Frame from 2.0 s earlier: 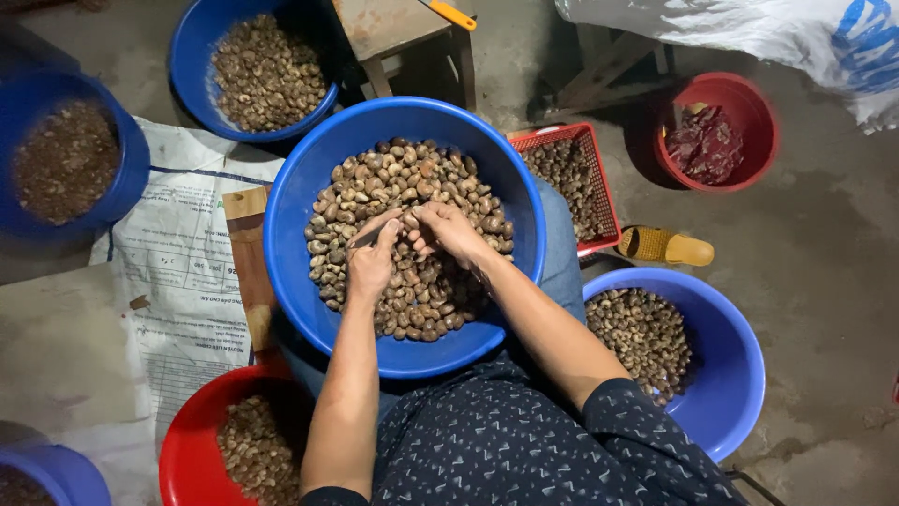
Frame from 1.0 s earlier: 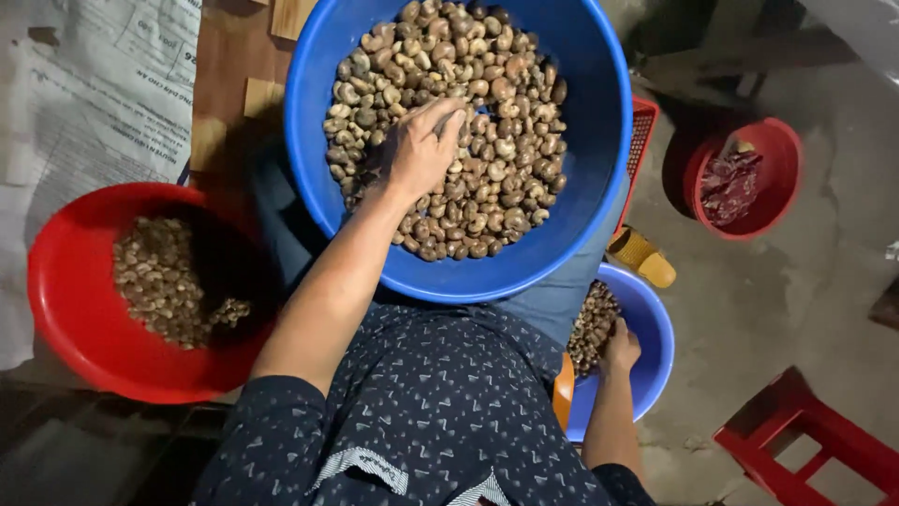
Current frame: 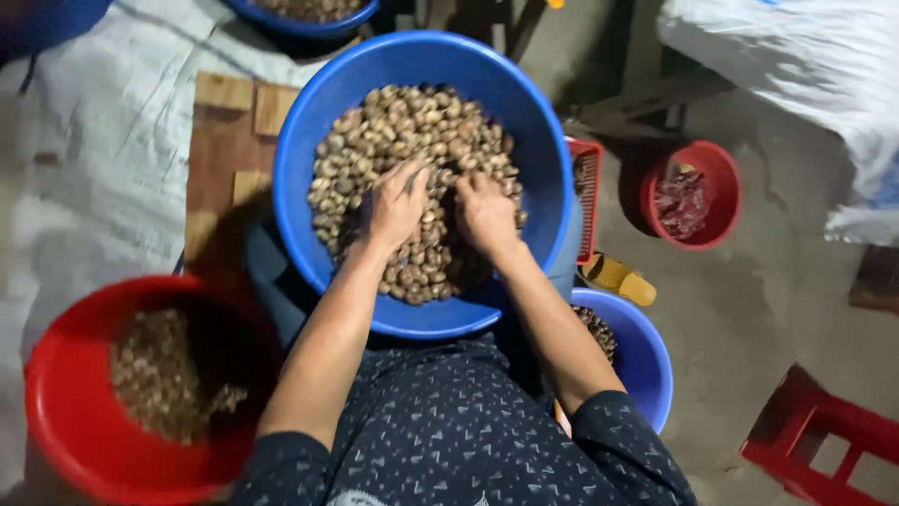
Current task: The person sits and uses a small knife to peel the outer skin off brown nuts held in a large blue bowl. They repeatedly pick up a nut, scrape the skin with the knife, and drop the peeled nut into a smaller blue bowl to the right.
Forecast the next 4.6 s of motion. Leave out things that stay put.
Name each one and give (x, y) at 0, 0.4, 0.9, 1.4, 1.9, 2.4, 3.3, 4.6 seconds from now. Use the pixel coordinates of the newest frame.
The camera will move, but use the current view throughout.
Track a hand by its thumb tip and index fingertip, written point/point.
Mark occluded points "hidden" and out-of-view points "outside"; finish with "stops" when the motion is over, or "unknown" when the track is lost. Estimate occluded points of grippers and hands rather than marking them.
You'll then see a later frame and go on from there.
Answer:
small dark knife: (410, 183) (407, 186) (404, 182) (401, 182) (393, 179) stops
right hand: (459, 199)/(459, 185) (450, 203)/(459, 190) (431, 179)/(428, 161) (431, 171)/(429, 152) (428, 179)/(428, 160) (428, 180)/(432, 161) stops

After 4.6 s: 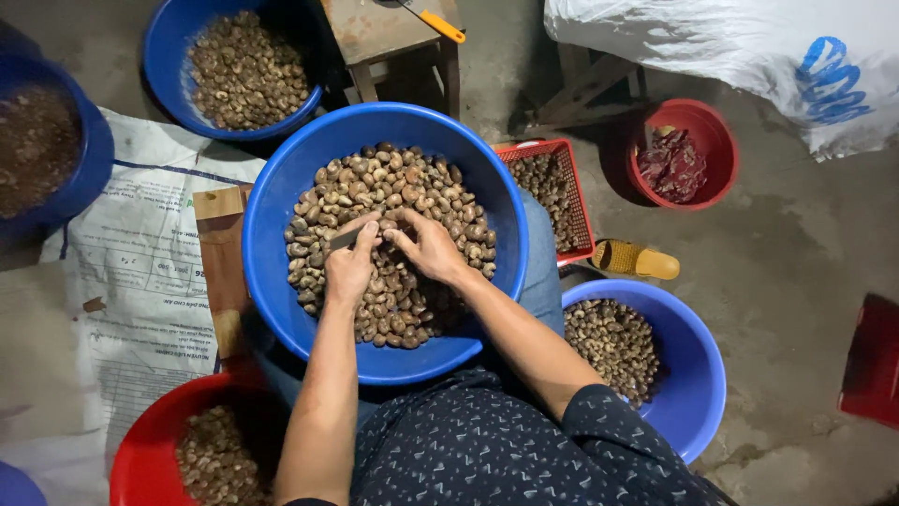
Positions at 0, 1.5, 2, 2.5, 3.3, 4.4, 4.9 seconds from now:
small dark knife: (346, 239) (357, 235) (366, 239) (358, 232) (363, 243) (360, 244) (355, 242)
brown nut: (386, 225) (505, 219) hidden hidden hidden hidden hidden
right hand: (387, 232)/(386, 217) (511, 216)/(507, 206) (621, 315)/(629, 318) (430, 246)/(426, 231) (398, 222)/(391, 220) (397, 219)/(396, 214) (396, 221)/(402, 216)

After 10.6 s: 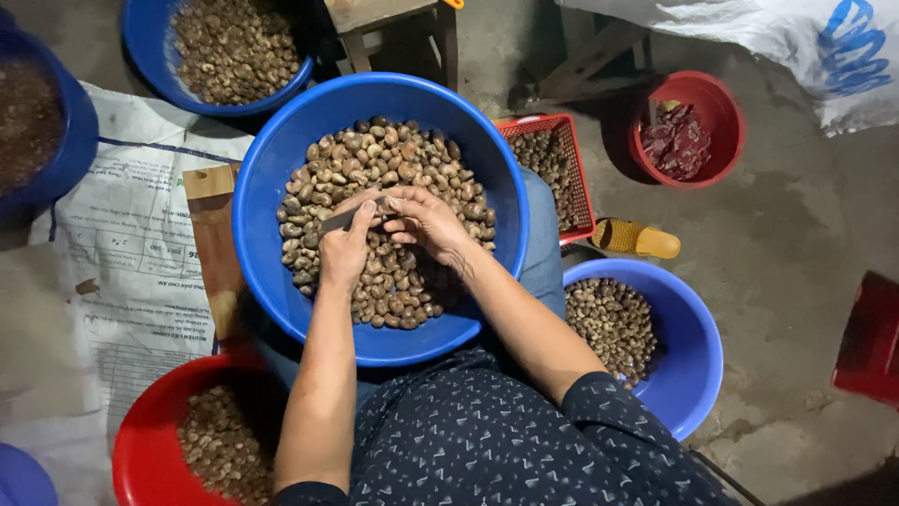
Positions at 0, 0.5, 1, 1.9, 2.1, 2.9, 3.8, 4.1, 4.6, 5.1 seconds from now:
small dark knife: (340, 221) (338, 219) (336, 220) (334, 219) (340, 219) (346, 222) (343, 219) (354, 216) stops
brown nut: (385, 205) (383, 204) (380, 204) (380, 204) (383, 205) (386, 207) (414, 194) (574, 224) hidden hidden
right hand: (390, 202)/(387, 194) (388, 204)/(386, 195) (388, 206)/(384, 198) (387, 209)/(384, 198) (388, 211)/(385, 195) (393, 207)/(396, 186) (422, 195)/(424, 171) (574, 225)/(590, 207) (626, 293)/(632, 286) (423, 191)/(414, 165)

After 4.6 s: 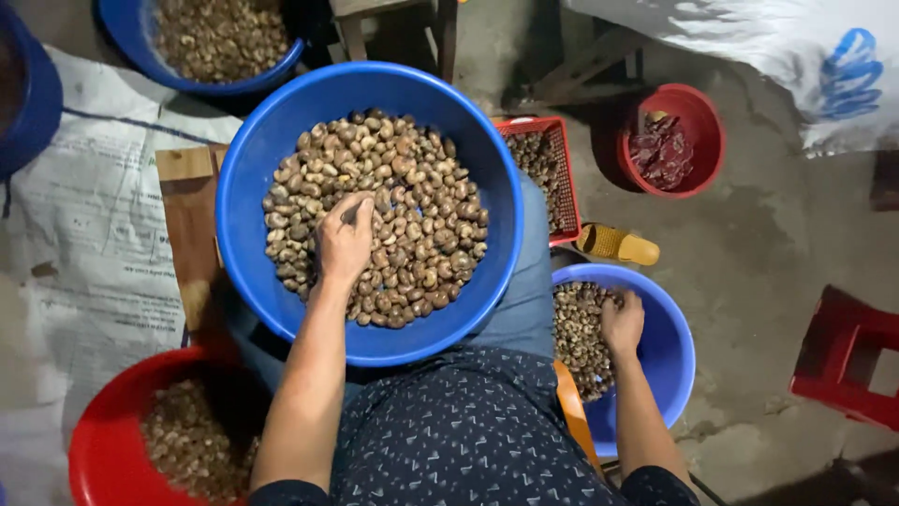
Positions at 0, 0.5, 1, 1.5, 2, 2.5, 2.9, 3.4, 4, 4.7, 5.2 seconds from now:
left hand: (369, 201)/(371, 196) (367, 202)/(369, 196) (370, 205)/(371, 199) (372, 208)/(371, 201) (380, 202)/(383, 195) (384, 207)/(386, 199) (382, 206)/(388, 200) (386, 208)/(391, 201) (374, 203)/(380, 198) stops
right hand: (611, 298)/(617, 291) (419, 188)/(411, 162) (399, 177)/(388, 163) (415, 193)/(406, 179) (389, 208)/(385, 188) (385, 207)/(382, 192) (384, 211)/(381, 189) (387, 211)/(382, 189) (385, 212)/(383, 194) (386, 209)/(379, 192) (386, 205)/(382, 191)

